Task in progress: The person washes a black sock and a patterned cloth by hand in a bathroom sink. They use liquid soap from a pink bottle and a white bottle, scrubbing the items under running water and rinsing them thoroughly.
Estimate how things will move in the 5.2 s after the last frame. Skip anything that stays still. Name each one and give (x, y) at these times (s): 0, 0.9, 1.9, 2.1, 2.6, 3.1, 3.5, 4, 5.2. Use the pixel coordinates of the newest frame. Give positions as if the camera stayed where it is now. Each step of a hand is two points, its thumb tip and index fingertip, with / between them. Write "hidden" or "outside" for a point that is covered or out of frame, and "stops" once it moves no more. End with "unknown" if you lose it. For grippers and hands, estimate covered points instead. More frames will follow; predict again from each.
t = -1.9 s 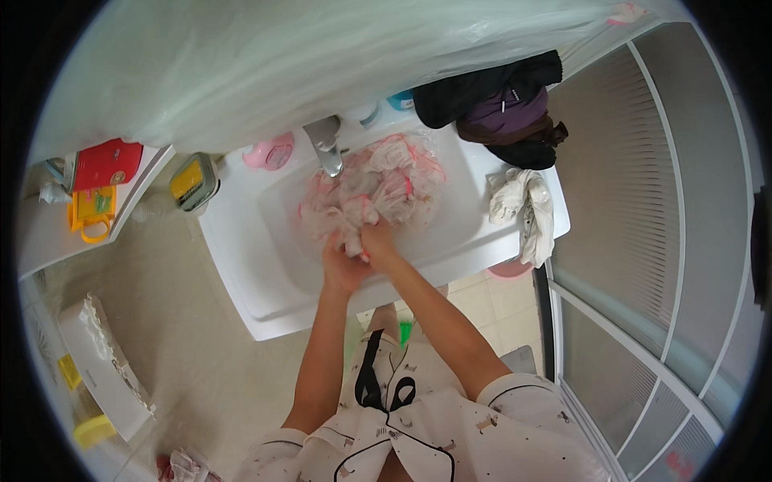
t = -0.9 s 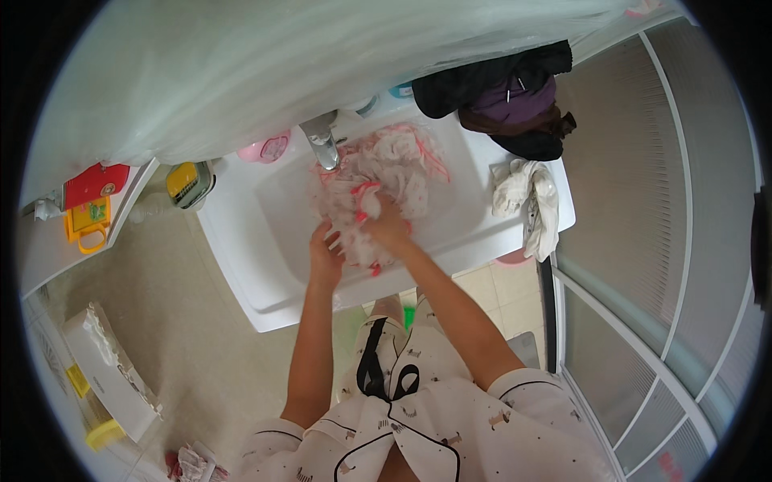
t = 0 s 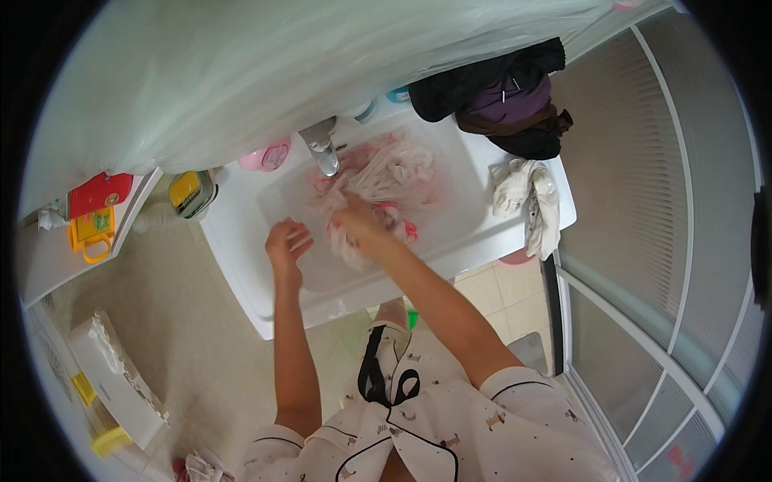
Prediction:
white cloth with pink pattern: (376, 195) (375, 191) (336, 227) (293, 248) (330, 233) (375, 182) (379, 166) (333, 213) (351, 202)
left hand: (291, 222)/(296, 219) (389, 214)/(374, 178) (362, 250)/(341, 225) (327, 256)/(310, 241) (345, 266)/(322, 247) (418, 227)/(393, 189) (429, 212)/(412, 187) (382, 235)/(314, 181) (394, 217)/(372, 182)
right hand: (333, 221)/(336, 193) (400, 179)/(391, 150) (301, 240)/(297, 223) (244, 279)/(240, 255) (312, 196)/(305, 167) (402, 181)/(419, 139) (424, 176)/(422, 147) (314, 240)/(268, 192) (407, 188)/(392, 164)

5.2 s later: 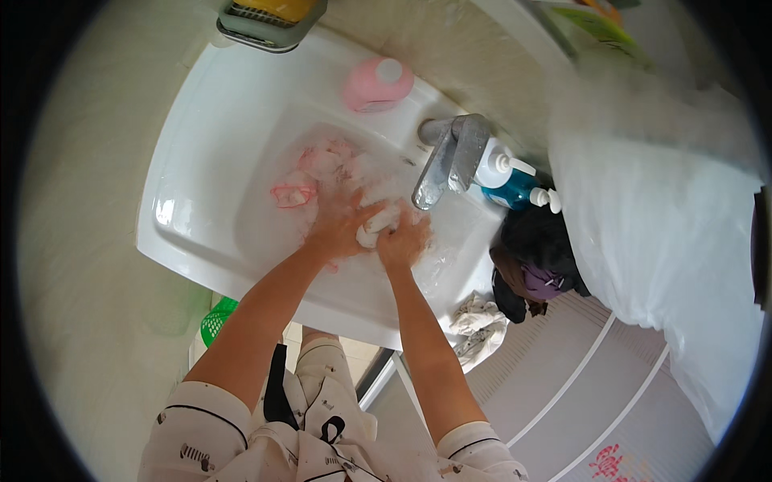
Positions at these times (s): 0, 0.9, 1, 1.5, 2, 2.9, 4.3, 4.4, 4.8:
white cloth with pink pattern: (341, 193) (441, 266) (488, 302) (482, 314) (402, 253) (376, 247) (435, 295) (441, 297) (463, 341)
left hand: (368, 248)/(387, 205) (370, 203)/(412, 215) (395, 189)/(448, 212) (412, 215)/(458, 218) (377, 231)/(410, 228) (361, 296)/(361, 260) (385, 231)/(438, 201) (398, 249)/(442, 207) (468, 383)/(507, 387)
right hand: (393, 231)/(404, 202) (497, 330)/(509, 278) (558, 414)/(600, 362) (562, 369)/(580, 345) (416, 264)/(412, 228) (392, 222)/(408, 214) (494, 322)/(485, 287) (498, 320)/(485, 284) (473, 258)/(446, 253)

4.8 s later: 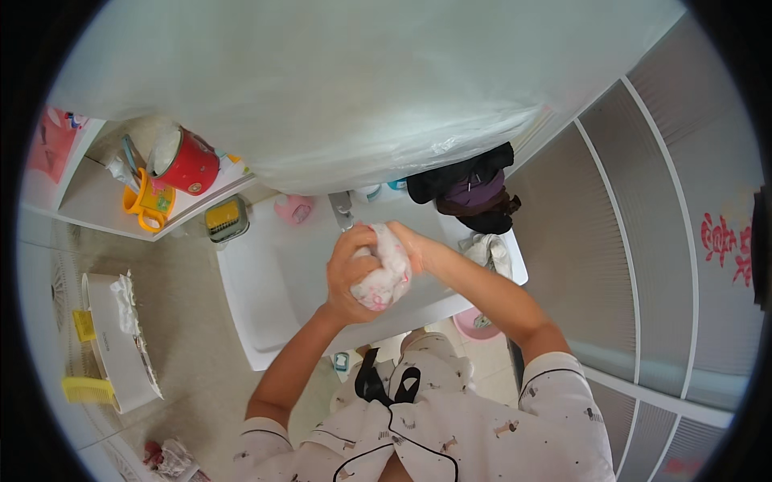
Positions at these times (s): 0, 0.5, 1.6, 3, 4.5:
white cloth with pink pattern: (384, 268) (409, 271) (340, 257) (381, 276) (377, 274)
left hand: (393, 282)/(386, 263) (412, 292)/(416, 281) (288, 258)/(305, 236) (361, 251)/(351, 241) (359, 315)/(374, 308)
right hand: (366, 231)/(353, 242) (364, 253)/(372, 248) (413, 243)/(386, 240) (412, 259)/(368, 224) (363, 254)/(367, 244)

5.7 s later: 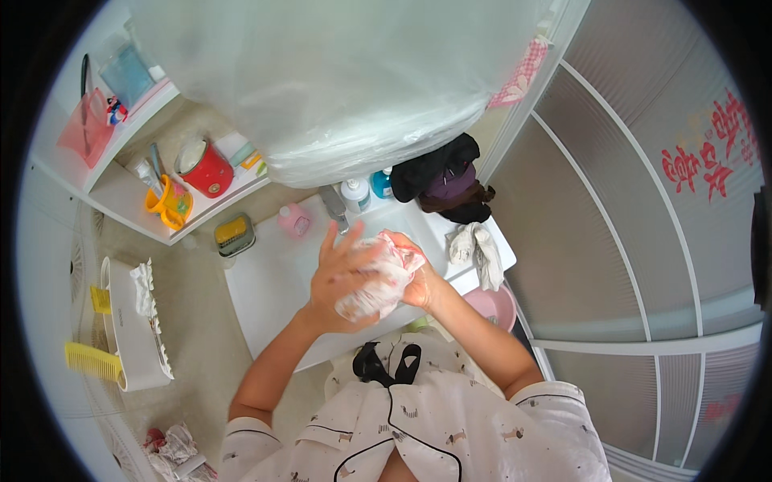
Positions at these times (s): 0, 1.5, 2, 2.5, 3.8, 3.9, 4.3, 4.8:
white cloth with pink pattern: (384, 275) (397, 211) (528, 261) (535, 304) (443, 280) stops
plain off-white garment: (476, 251) (476, 251) (476, 251) (476, 251) (349, 278) (338, 277) (343, 270) (381, 259)
left hand: (378, 303)/(378, 284) (395, 287)/(403, 286) (470, 295)/(475, 284) (456, 279)/(459, 271) (292, 295)/(299, 293) (275, 295)/(282, 290) (289, 284)/(291, 281) (341, 270)/(336, 267)
right hand: (390, 230)/(371, 241) (363, 232)/(363, 233) (541, 245)/(532, 240) (533, 308)/(541, 309) (409, 256)/(392, 249) (409, 248)/(393, 242) (415, 244)/(407, 233) (442, 265)/(437, 255)

